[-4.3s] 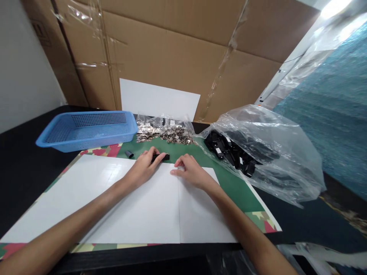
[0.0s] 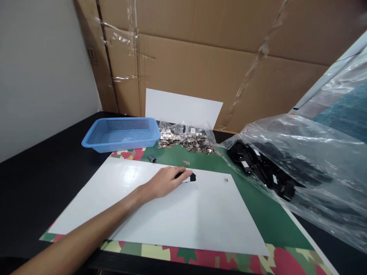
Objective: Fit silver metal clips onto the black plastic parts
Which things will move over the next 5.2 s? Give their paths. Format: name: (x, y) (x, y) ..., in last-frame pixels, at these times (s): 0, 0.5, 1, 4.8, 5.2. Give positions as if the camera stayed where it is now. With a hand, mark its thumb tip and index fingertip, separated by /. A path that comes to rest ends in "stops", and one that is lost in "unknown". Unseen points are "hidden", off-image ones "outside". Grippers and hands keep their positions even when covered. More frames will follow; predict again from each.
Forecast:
left hand: (192, 170)/(186, 182) (192, 171)/(187, 182) (195, 178)/(189, 172) (194, 186)/(193, 176) (194, 186)/(194, 176)

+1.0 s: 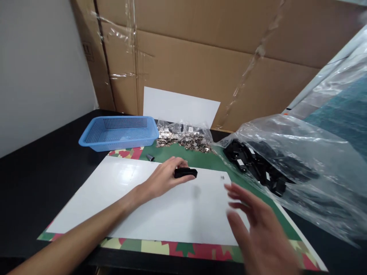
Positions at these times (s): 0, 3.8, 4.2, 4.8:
black plastic part: (185, 173) (188, 177) (189, 177) (189, 180)
silver metal clip: (222, 177) hidden hidden (210, 193)
left hand: (193, 176)/(187, 171) (192, 184)/(191, 174) (192, 184)/(192, 174) (194, 189)/(194, 179)

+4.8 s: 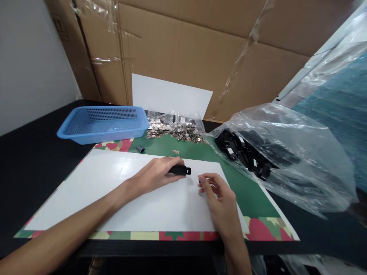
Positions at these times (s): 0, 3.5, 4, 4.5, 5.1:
black plastic part: (179, 170) (173, 158) (171, 155) (166, 145) (176, 165)
silver metal clip: (200, 180) (189, 172) stops
left hand: (184, 177)/(185, 168) (178, 162)/(176, 157) (176, 158)/(173, 153) (170, 148)/(167, 137) (184, 171)/(180, 160)

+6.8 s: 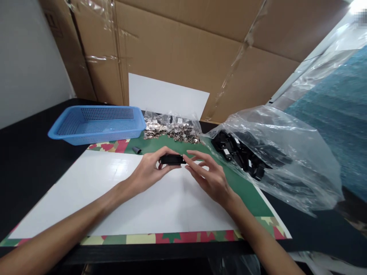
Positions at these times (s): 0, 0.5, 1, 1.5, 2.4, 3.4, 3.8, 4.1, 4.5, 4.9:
black plastic part: (171, 160) (176, 163) (177, 165) (175, 163) (172, 161) (169, 175) (171, 184) (179, 186) (173, 157) (172, 157)
silver metal clip: hidden hidden hidden hidden hidden hidden (160, 134) (175, 144) (189, 151) (183, 157)
left hand: (178, 165)/(178, 157) (181, 170)/(183, 156) (179, 172)/(187, 164) (181, 165)/(186, 161) (180, 161)/(181, 164) (180, 161)/(175, 164) (184, 174)/(178, 174) (185, 175)/(177, 169) (177, 160)/(176, 154) (174, 163)/(175, 155)
right hand: (191, 168)/(184, 158) (189, 169)/(188, 155) (190, 169)/(185, 158) (187, 165)/(183, 158) (188, 169)/(178, 160) (154, 138)/(159, 138) (161, 134)/(162, 137) (172, 141)/(177, 145) (189, 151)/(191, 154) (183, 157)/(184, 160)

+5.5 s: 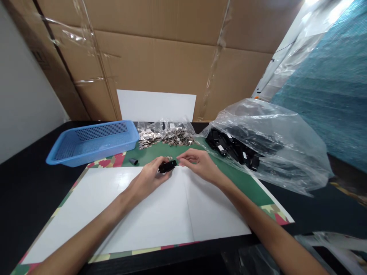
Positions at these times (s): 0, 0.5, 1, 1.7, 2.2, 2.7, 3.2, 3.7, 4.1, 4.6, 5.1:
silver metal clip: (177, 158) (181, 169) (180, 166) (177, 158) hidden hidden hidden hidden hidden hidden hidden
left hand: (171, 171)/(170, 165) (174, 177)/(176, 171) (173, 174)/(175, 167) (167, 168)/(170, 163) (169, 171)/(173, 166) stops

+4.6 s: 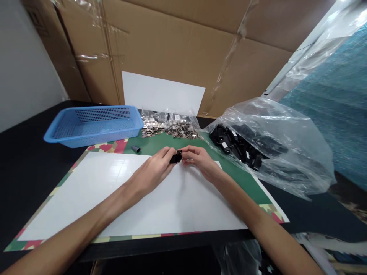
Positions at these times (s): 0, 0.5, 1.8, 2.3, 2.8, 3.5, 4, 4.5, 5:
left hand: (174, 162)/(176, 159) (174, 163)/(177, 159) (176, 165)/(177, 160) (178, 166)/(176, 162) (173, 165)/(170, 161) (177, 163)/(169, 162) (174, 162)/(170, 157) (168, 157)/(169, 150) (166, 157)/(170, 145)
right hand: (181, 154)/(178, 154) (181, 154)/(178, 154) (179, 154)/(177, 155) (178, 155)/(175, 156) (186, 146)/(177, 149) (184, 149)/(179, 153) (183, 150)/(179, 154) (178, 162)/(176, 162) (173, 163)/(172, 156)

